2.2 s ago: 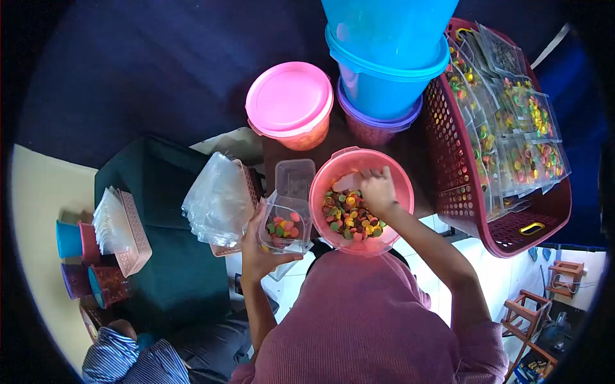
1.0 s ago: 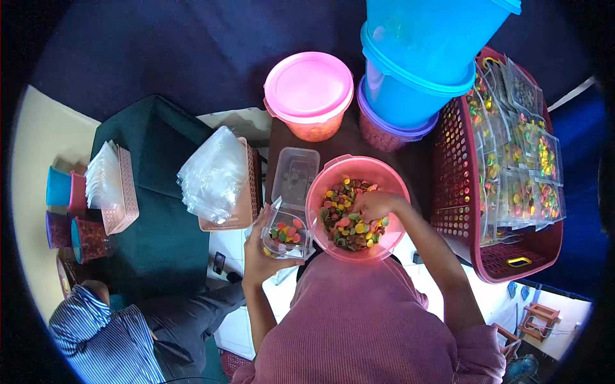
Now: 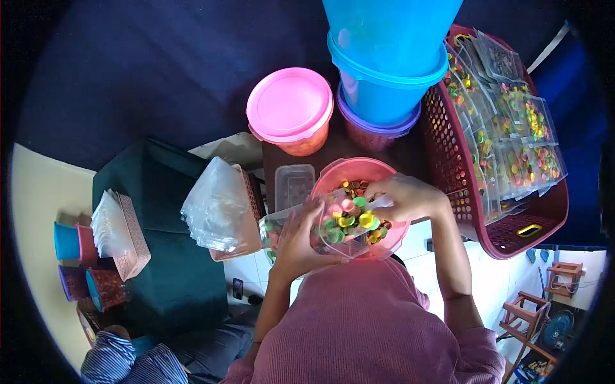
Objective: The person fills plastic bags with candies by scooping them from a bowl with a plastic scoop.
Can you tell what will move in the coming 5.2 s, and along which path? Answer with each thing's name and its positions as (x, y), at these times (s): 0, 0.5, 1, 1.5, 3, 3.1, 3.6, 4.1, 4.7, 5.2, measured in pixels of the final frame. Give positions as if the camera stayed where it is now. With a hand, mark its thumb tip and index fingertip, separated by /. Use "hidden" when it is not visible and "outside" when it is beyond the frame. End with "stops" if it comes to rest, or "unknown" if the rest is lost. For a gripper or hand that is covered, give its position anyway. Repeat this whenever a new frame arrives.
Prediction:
clear zip bag with colorful candies: (306, 230) (316, 234) (314, 234) (305, 234) (313, 236) (315, 232) (326, 228) (309, 232) (320, 224) (307, 230)
translucent plastic scoop: (354, 213) (340, 222) (377, 193) hidden hidden hidden hidden hidden hidden hidden
left hand: (344, 262)/(319, 201) (354, 256)/(321, 201) (352, 252)/(315, 201) (361, 243)/(324, 191) (286, 254)/(279, 241) (284, 253)/(280, 237) (288, 246)/(295, 227) (267, 252)/(270, 237) (266, 234)/(286, 222) (207, 289)/(243, 216)
right hand: (378, 213)/(370, 202) (366, 218)/(362, 217) (403, 203)/(401, 197) (364, 237)/(362, 230) (370, 201)/(365, 191) (377, 197)/(369, 187) (378, 193)/(366, 193) (368, 193)/(356, 193) (359, 203)/(353, 196) (370, 190)/(361, 194)

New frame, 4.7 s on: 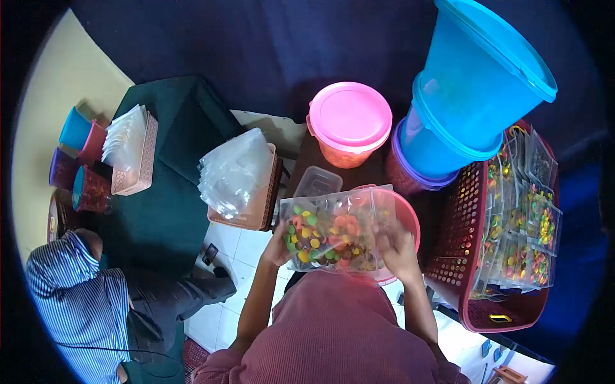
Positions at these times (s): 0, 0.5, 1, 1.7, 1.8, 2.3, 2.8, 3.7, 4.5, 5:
clear zip bag with colorful candies: (335, 232) (334, 231) (324, 248) (275, 228) (285, 208) (289, 207) (278, 216) (277, 217) (286, 232) (291, 220)
left hand: (279, 218)/(301, 217) (229, 244)/(289, 194) (228, 269)/(273, 200) (200, 220)/(238, 159) (176, 197)/(233, 155) (226, 194)/(254, 187) (214, 181)/(234, 167) (227, 202)/(269, 207) (267, 228)/(292, 219) (265, 217)/(281, 206)
right hand: (381, 230)/(377, 221) (394, 223)/(385, 222) (384, 226)/(377, 225) (341, 221)/(333, 221) (354, 217)/(346, 215) (354, 228)/(349, 223) (340, 243)/(332, 237) (316, 226)/(318, 221) (299, 238)/(306, 226) (351, 267)/(374, 220)

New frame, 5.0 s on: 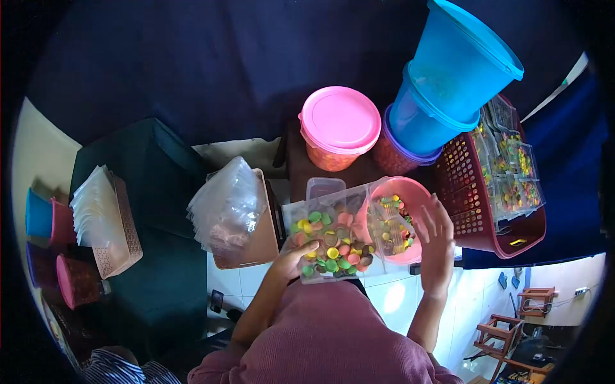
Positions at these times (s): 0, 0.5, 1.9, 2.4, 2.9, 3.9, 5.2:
clear zip bag with colorful candies: (339, 235) (324, 234) (337, 245) (338, 253) (329, 254) (328, 248) (330, 255)
left hand: (314, 242)/(320, 226) (301, 245)/(304, 228) (322, 258)/(323, 242) (321, 260)/(323, 246) (314, 262)/(316, 247) (312, 258)/(311, 241) (317, 261)/(318, 244)
right hand: (453, 240)/(437, 202) (373, 268)/(371, 262) (373, 260)/(373, 259) (371, 265)/(371, 254) (365, 256)/(365, 245) (363, 237)/(362, 222) (370, 236)/(371, 228)

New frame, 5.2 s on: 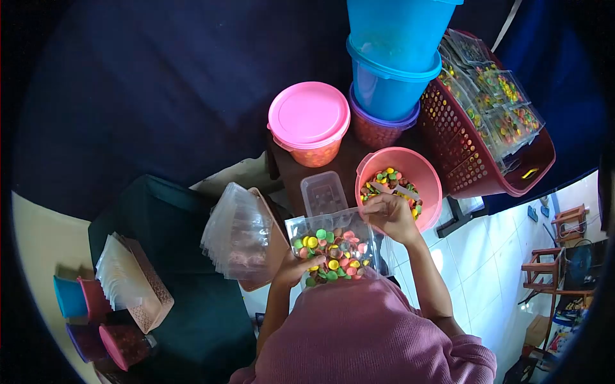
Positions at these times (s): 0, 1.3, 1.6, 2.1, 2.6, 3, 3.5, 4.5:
clear zip bag with colorful candies: (333, 249) (338, 251) (337, 249) (335, 241) (331, 234) (329, 234) (318, 232) (313, 234)
left hand: (323, 259)/(320, 242) (323, 261)/(321, 247) (323, 257)/(319, 243) (321, 251)/(318, 234) (315, 246)/(312, 229) (316, 243)/(313, 230) (304, 244)/(301, 231) (296, 247)/(292, 233)
right hand: (365, 219)/(365, 211) (372, 222)/(368, 220) (369, 224)/(365, 220) (371, 225)/(367, 220) (370, 229)/(366, 222) (369, 226)/(368, 220) (365, 235)/(363, 231) (360, 249)/(352, 232)

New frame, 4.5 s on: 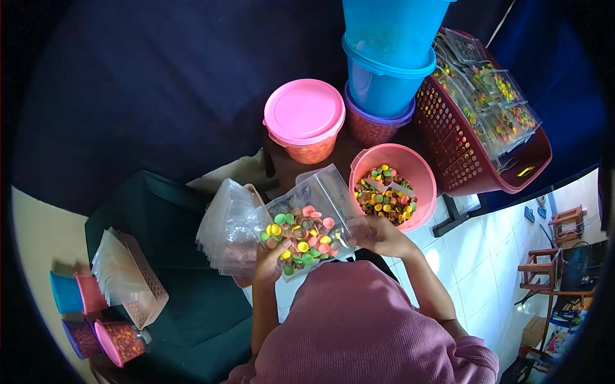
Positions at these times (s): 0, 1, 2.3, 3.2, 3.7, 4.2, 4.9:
clear zip bag with colorful candies: (306, 228) (315, 234) (322, 214) (414, 197) (427, 214) (537, 194) (482, 58)
left hand: (289, 241)/(285, 228) (301, 247)/(297, 232) (304, 230)/(304, 219) (297, 225)/(296, 224) (410, 240)/(406, 224) (489, 210)/(486, 205) (499, 182)/(497, 164)
right hand: (353, 243)/(345, 227) (357, 239)/(350, 232) (323, 250)/(324, 229) (426, 217)/(428, 212) (448, 235)/(443, 229) (543, 217)/(541, 207) (490, 64)/(487, 55)

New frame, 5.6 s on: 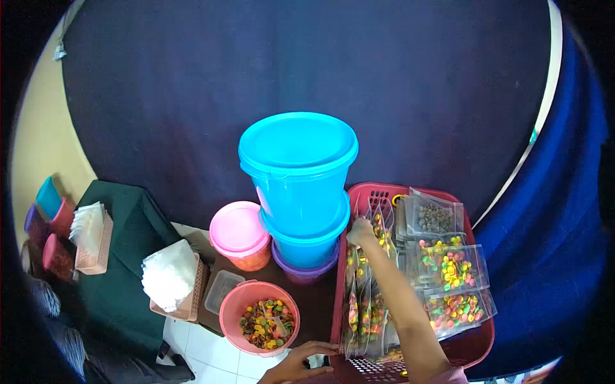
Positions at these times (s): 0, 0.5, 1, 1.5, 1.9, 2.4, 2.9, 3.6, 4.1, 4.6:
left hand: (332, 372)/(335, 354) (335, 378)/(328, 366) outside outside outside outside/(156, 379) (147, 331)/(147, 326) (150, 298)/(149, 288) (157, 298)/(152, 282) (151, 289)/(150, 284)
right hand: (351, 234)/(359, 224) (349, 236)/(358, 225) (353, 236)/(355, 227) (266, 322)/(278, 299) outside/(198, 375) outside/(171, 379) (158, 330)/(160, 320) (159, 313)/(169, 310) stops

